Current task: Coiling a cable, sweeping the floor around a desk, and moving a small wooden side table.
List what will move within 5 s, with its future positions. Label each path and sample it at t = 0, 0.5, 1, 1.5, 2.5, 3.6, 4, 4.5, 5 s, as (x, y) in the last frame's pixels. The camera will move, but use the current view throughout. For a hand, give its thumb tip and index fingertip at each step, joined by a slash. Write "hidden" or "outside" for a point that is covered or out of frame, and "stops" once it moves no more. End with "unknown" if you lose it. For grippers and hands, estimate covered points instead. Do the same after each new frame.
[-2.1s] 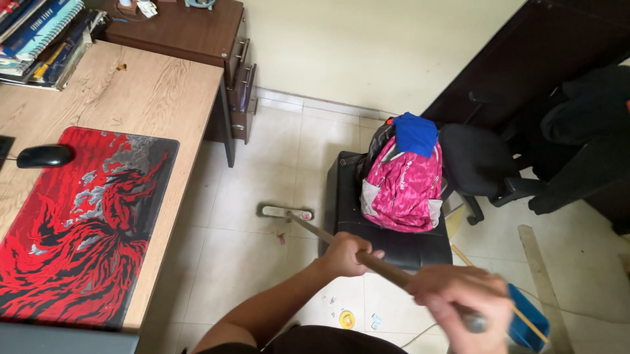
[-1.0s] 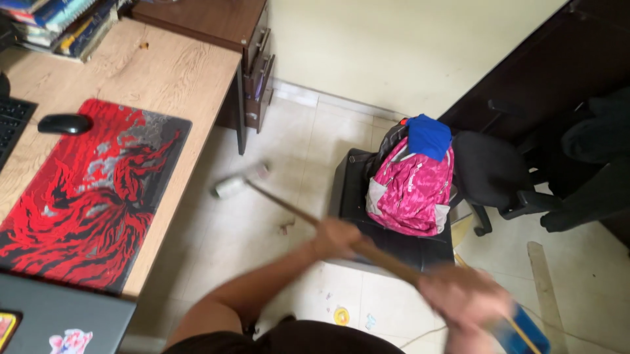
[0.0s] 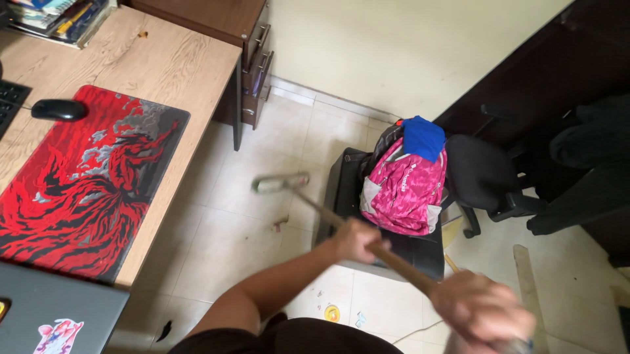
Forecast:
broom with wooden handle and green bristles: (325, 213) (323, 224) (343, 190) (322, 184) (208, 100) hidden hidden hidden (226, 75)
small dark wooden side table with drawers: (222, 22) (222, 22) (222, 22) (222, 22) (222, 22) (222, 22) (222, 6) (232, 16) outside
left hand: (382, 246)/(373, 243) (366, 259)/(357, 253) (356, 195)/(349, 194) (330, 180)/(328, 181) (180, 42)/(192, 61) (253, 31)/(239, 15) (249, 32)/(223, 29) (255, 34)/(237, 46) (219, 5)/outside
right hand: (458, 323)/(466, 329) (407, 312)/(418, 315) (373, 165)/(379, 184) (333, 156)/(338, 174) (323, 171)/(321, 164) (326, 42)/(324, 42) (280, 9)/(280, 5) outside outside

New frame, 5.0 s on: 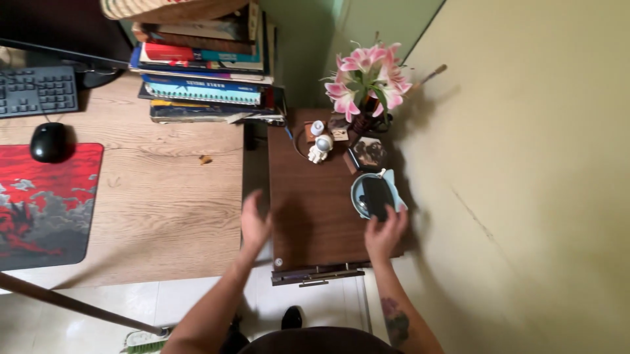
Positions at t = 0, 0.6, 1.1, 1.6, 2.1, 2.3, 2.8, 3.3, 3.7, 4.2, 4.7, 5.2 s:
small dark wooden side table with drawers: (320, 206) (320, 206) (320, 206) (320, 206) (320, 206) (320, 206) (340, 206) (340, 212) (331, 220) (330, 226) stops
left hand: (269, 208)/(257, 191) (174, 120)/(140, 104) (181, 123)/(152, 104) (180, 123)/(150, 103) (280, 159)/(276, 143) (298, 163)/(288, 149) (298, 140)/(285, 132) (294, 134)/(289, 128) (299, 133)/(295, 132) (297, 134)/(293, 124) (286, 145)/(270, 136) (315, 124)/(315, 125)
right hand: (372, 216)/(385, 207) (270, 113)/(288, 95) (262, 117)/(281, 90) (265, 120)/(281, 97) (382, 181)/(387, 173) (413, 232)/(418, 224) (407, 238)/(413, 240) (410, 250)/(413, 253) (405, 264)/(412, 266) (406, 268)/(411, 268) stops

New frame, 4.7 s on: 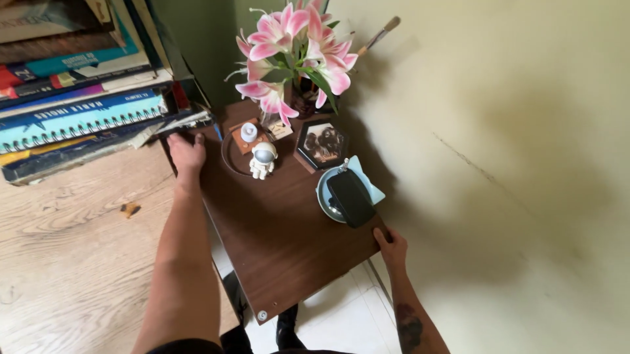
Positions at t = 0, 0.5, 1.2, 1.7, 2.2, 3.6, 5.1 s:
small dark wooden side table with drawers: (281, 216) (283, 218) (277, 212) (268, 198) (258, 199) stops
dark mug with pink lilies and paintbrushes: (300, 77) (300, 77) (300, 77) (300, 77) (301, 76) (135, 2) (23, 144)
left hand: (202, 135)/(178, 130) (225, 100)/(226, 100) (222, 100)/(220, 105) (222, 93)/(221, 86) (248, 98)/(247, 87) (153, 76)/(85, 12) outside
right hand: (376, 229)/(381, 227) (374, 230)/(379, 228) (370, 229)/(377, 226) (354, 130)/(368, 122) (318, 107)/(325, 98) (176, 67)/(180, 56) (39, 163)/(39, 153)

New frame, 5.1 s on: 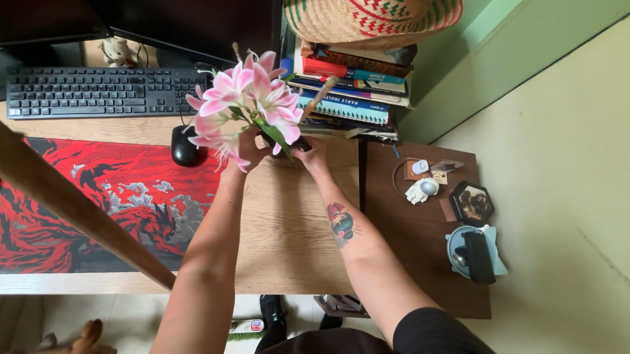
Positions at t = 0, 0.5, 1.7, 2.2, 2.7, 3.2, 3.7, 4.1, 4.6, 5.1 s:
small dark wooden side table with drawers: (418, 236) (418, 236) (419, 261) (421, 255) (422, 249) (416, 263) (409, 259) (411, 254) (419, 261) (418, 261)
dark mug with pink lilies and paintbrushes: (268, 126) (274, 146) stops
left hand: (273, 151)/(268, 130) (301, 191)/(288, 174) (415, 177)/(408, 164) (410, 176)/(411, 163) (428, 175)/(414, 162) (411, 179)/(407, 164) (413, 186)/(407, 163) (419, 181)/(410, 159) (420, 185)/(412, 162) (416, 188)/(409, 163)
right hand: (291, 150)/(294, 144) (309, 162)/(327, 141) (504, 314)/(499, 311) (499, 311)/(497, 307) (496, 308)/(492, 312) (554, 296)/(559, 292) (474, 168)/(473, 162) (455, 176)/(460, 165) (453, 183)/(458, 169) (448, 183)/(454, 169)

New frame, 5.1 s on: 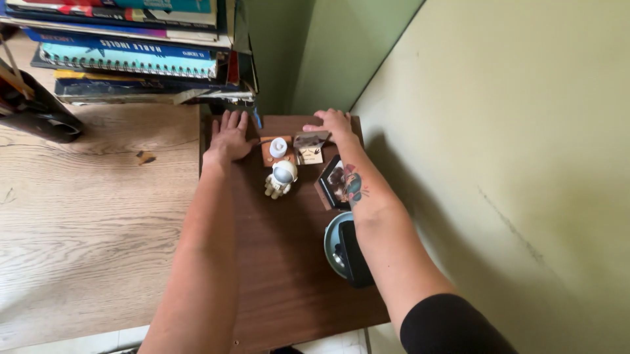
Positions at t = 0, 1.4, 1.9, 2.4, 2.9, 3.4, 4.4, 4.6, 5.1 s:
small dark wooden side table with drawers: (290, 236) (296, 249) (290, 260) (303, 294) (294, 303) (287, 302) (322, 333) (322, 339) outside
left hand: (258, 140)/(243, 110) (275, 157)/(262, 125) (266, 173)/(254, 141) (295, 199)/(289, 165) (276, 205)/(265, 172) (256, 208)/(237, 174) (306, 229)/(293, 192) (303, 233)/(288, 200) (272, 252)/(252, 221)
right hand: (303, 131)/(315, 115) (319, 149)/(330, 138) (311, 162)/(324, 149) (341, 198)/(352, 192) (325, 198)/(336, 187) (304, 191)/(316, 177) (357, 219)/(366, 207) (354, 226)/(364, 211) (326, 236)/(336, 215)

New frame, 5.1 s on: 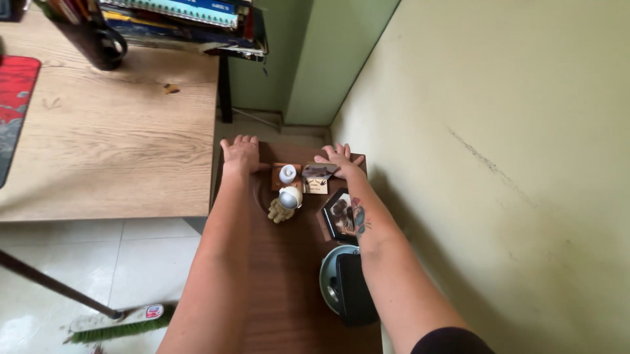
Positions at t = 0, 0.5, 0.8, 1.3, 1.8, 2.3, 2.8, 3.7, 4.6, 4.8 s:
small dark wooden side table with drawers: (293, 256) (290, 261) (293, 259) (310, 268) (311, 273) (293, 282) (289, 280) (286, 269) (288, 287) (286, 279)
left hand: (268, 165)/(254, 139) (269, 165)/(255, 134) (278, 165)/(264, 132) (303, 178)/(295, 146) (297, 176)/(285, 146) (273, 185)/(257, 158) (275, 182)/(256, 157) (272, 177)/(260, 163) (279, 177)/(266, 163) (280, 179)/(267, 166)
right hand: (313, 158)/(324, 148) (313, 158)/(330, 146) (322, 159)/(338, 149) (346, 178)/(360, 173) (342, 173)/(356, 171) (319, 178)/(335, 169) (316, 179)/(332, 168) (316, 185)/(331, 176) (322, 188)/(344, 179) (323, 192)/(345, 183)

